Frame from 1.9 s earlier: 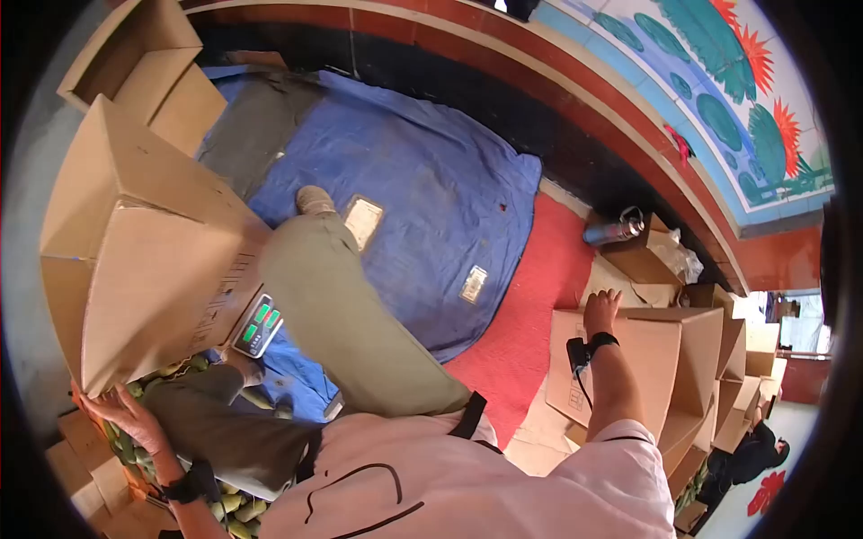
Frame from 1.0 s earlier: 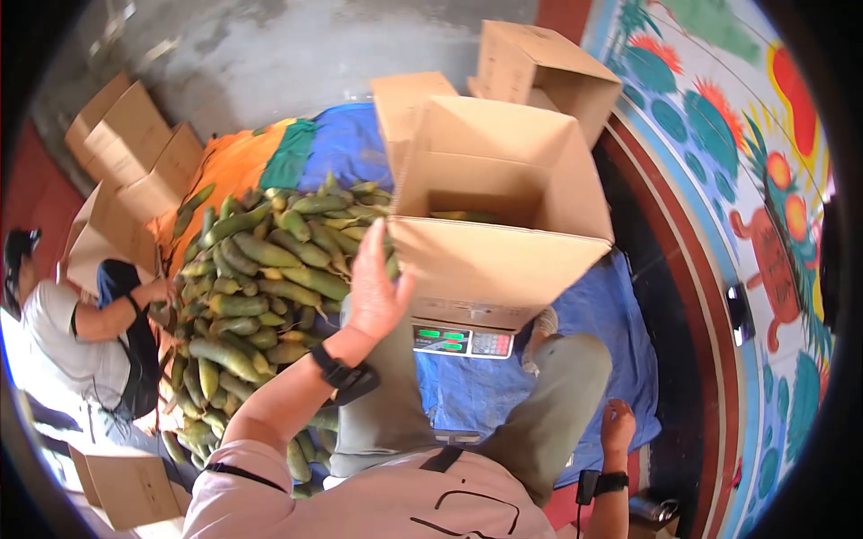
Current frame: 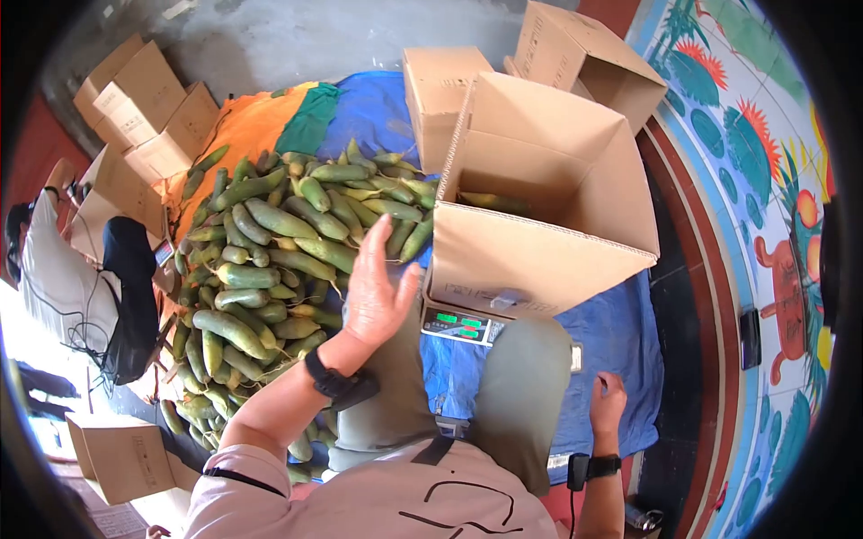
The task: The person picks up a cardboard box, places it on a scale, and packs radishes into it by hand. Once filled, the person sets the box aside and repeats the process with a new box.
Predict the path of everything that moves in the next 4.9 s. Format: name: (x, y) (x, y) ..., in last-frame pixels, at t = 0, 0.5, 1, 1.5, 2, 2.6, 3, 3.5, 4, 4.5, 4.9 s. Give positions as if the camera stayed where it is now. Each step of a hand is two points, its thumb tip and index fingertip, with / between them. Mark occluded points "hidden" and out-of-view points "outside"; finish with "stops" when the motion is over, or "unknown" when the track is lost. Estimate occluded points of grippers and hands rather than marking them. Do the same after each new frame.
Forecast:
open cardboard box with radishes: (537, 199) (537, 199) (537, 199) (537, 199) (537, 199) (537, 199) (537, 201) (528, 194) (523, 191) (536, 192) (661, 263)
left hand: (408, 266)/(380, 217) (375, 261)/(346, 217) (384, 262)/(360, 219) (386, 264)/(367, 221) (386, 263)/(361, 218) (417, 176)/(403, 151) (445, 141)/(435, 150) (459, 151)/(432, 159) (430, 146)/(417, 153) (433, 136)/(423, 138) (624, 155)/(605, 158)
right hand: (600, 380)/(600, 376) (606, 370)/(608, 363) (619, 367)/(623, 357) (636, 344)/(638, 334) (660, 309)/(660, 303) (667, 212)/(659, 211) (632, 195)/(635, 206) (616, 185)/(621, 191) (629, 200)/(619, 200) (648, 205)/(642, 204) (730, 293)/(728, 297)

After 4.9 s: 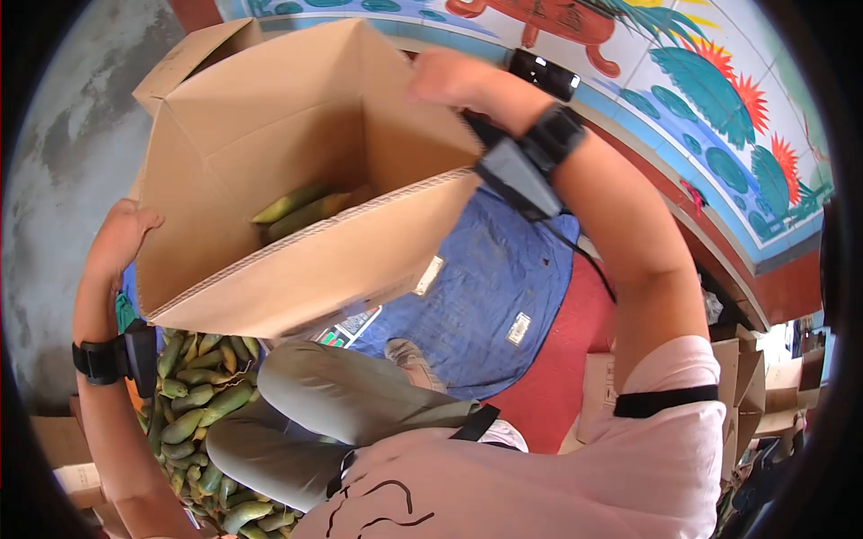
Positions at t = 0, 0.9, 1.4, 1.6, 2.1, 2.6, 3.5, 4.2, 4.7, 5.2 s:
open cardboard box with radishes: (310, 182) (581, 275) (551, 270) stops
left hand: (156, 215)/(158, 231) (528, 289)/(510, 300) (218, 331)/(234, 336) (203, 359)/(215, 354) (204, 385)/(215, 379) (220, 366)/(229, 366) (209, 392)/(219, 392) (208, 404)/(219, 399) (194, 423)/(209, 413) (194, 422)/(215, 414)
right hand: (406, 100)/(420, 100) (660, 278)/(666, 277) (532, 168)/(534, 153) (406, 145)/(417, 143) (485, 235)/(488, 239) (490, 266)/(494, 269) (518, 257)/(521, 256) (289, 218)/(289, 214) (242, 211)/(245, 210) (299, 240)/(303, 237)

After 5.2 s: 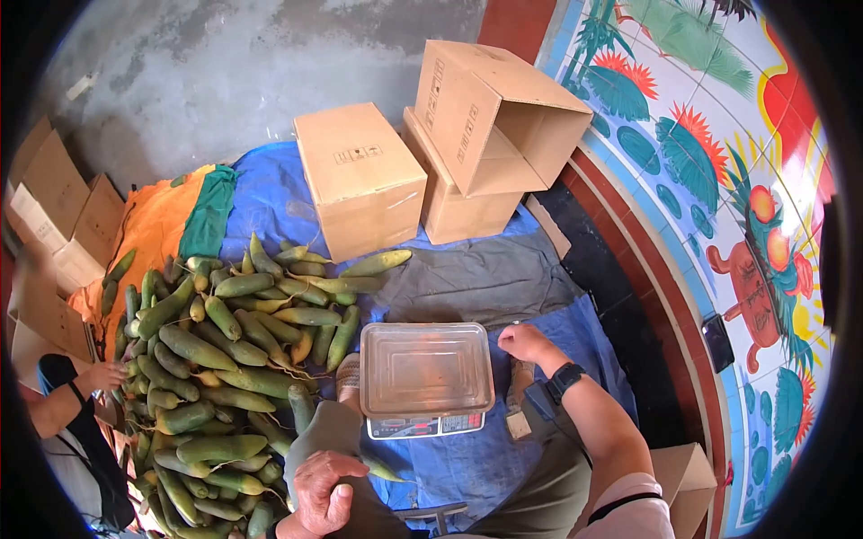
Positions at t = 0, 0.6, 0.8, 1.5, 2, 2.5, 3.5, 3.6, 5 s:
empty cardboard box with taped bottom: (359, 178) (359, 178) (359, 178) (359, 172) (367, 177) (390, 187) (362, 112) (369, 153) (357, 185)
empty open cardboard box: (499, 117) (499, 117) (496, 116) (516, 125) stops
right hand: (499, 339)/(500, 337) (491, 161)/(498, 166) (476, 141)/(485, 146) (392, 210)/(387, 184) (421, 265)/(410, 237) (387, 121)/(387, 82) (368, 170)/(362, 163) (380, 202)/(374, 197) (370, 266)/(366, 258)

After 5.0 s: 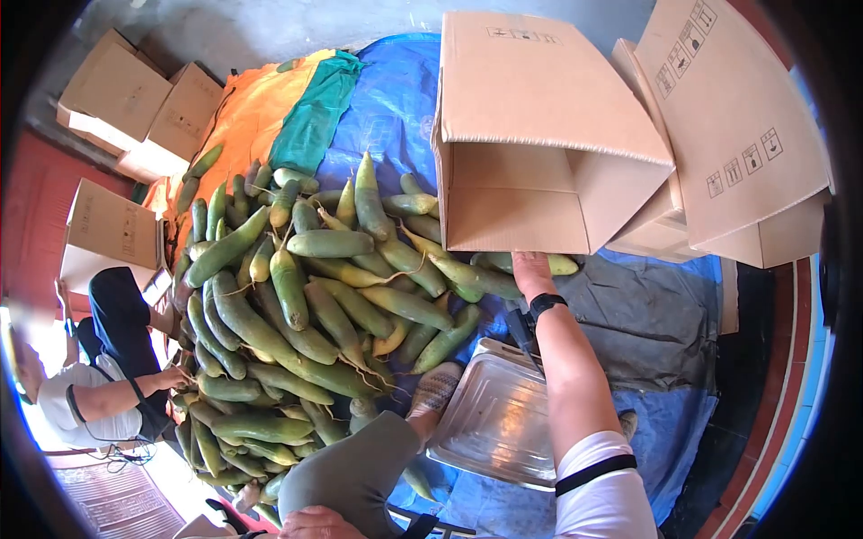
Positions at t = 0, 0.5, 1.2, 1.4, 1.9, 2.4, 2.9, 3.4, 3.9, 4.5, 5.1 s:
thick dark green radish: (526, 263) (523, 271) (272, 308) (266, 360) (293, 381) stops
slender green radish: (475, 276) (475, 276) (475, 276) (475, 276) (473, 267) (274, 307) (269, 218) stops
light green radish with pale tip: (452, 276) (452, 276) (452, 276) (452, 276) (452, 276) (452, 276) (439, 262) (476, 306) (277, 329) stops
right hand: (517, 251)/(515, 236) (529, 266)/(527, 249) (304, 332)/(296, 288) (399, 301)/(400, 278) (490, 269)/(488, 258) (373, 295)/(377, 268) (456, 295)/(472, 270) (492, 318)/(502, 320) (328, 375)/(323, 334) (499, 344)/(502, 331) (571, 144)/(553, 149)

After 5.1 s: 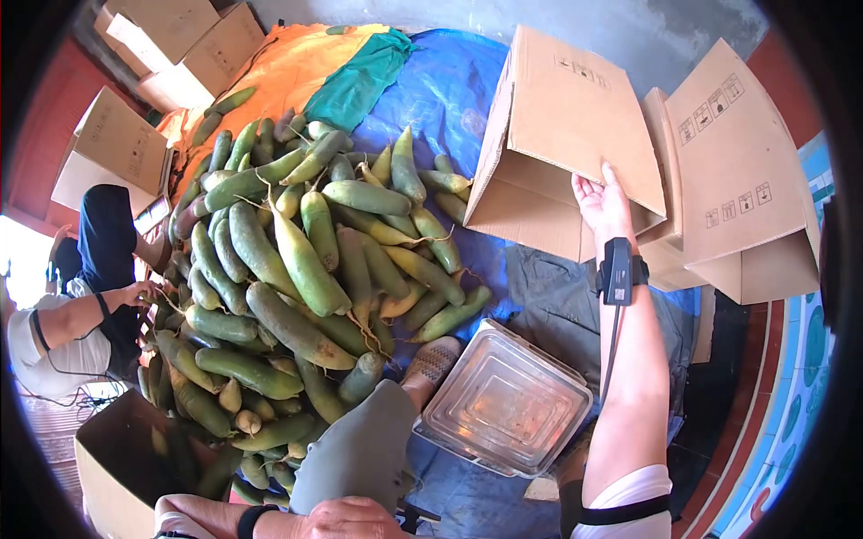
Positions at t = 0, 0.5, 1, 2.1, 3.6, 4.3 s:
empty cardboard box with taped bottom: (566, 146) (572, 143) (585, 140) (569, 160) (573, 159) (568, 179)
left hand: outside outside/(411, 532) outside/(414, 531) outside/(426, 533) outside outside
right hand: (609, 158)/(592, 160) (616, 190)/(609, 182) (638, 164)/(635, 154) (616, 225)/(609, 221) (607, 221)/(592, 223) outside/(578, 537)

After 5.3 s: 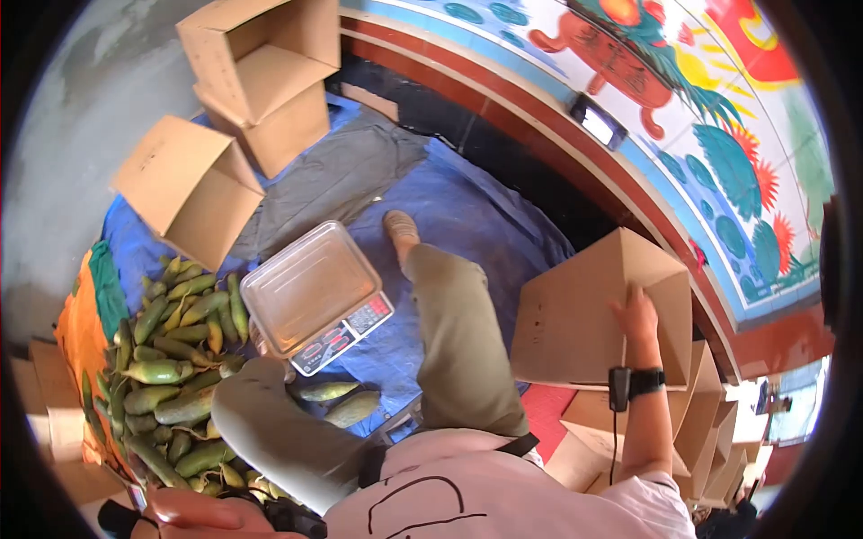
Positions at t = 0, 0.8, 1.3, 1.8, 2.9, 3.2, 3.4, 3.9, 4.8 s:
cardboard box marked 2: (614, 420) (614, 420) (649, 416) (654, 408) (760, 187) (452, 19) (262, 113) (215, 213) (237, 211)
right hand: (611, 298)/(628, 282) (638, 313)/(646, 305) (679, 392)/(682, 394) (677, 400)/(682, 401) unknown

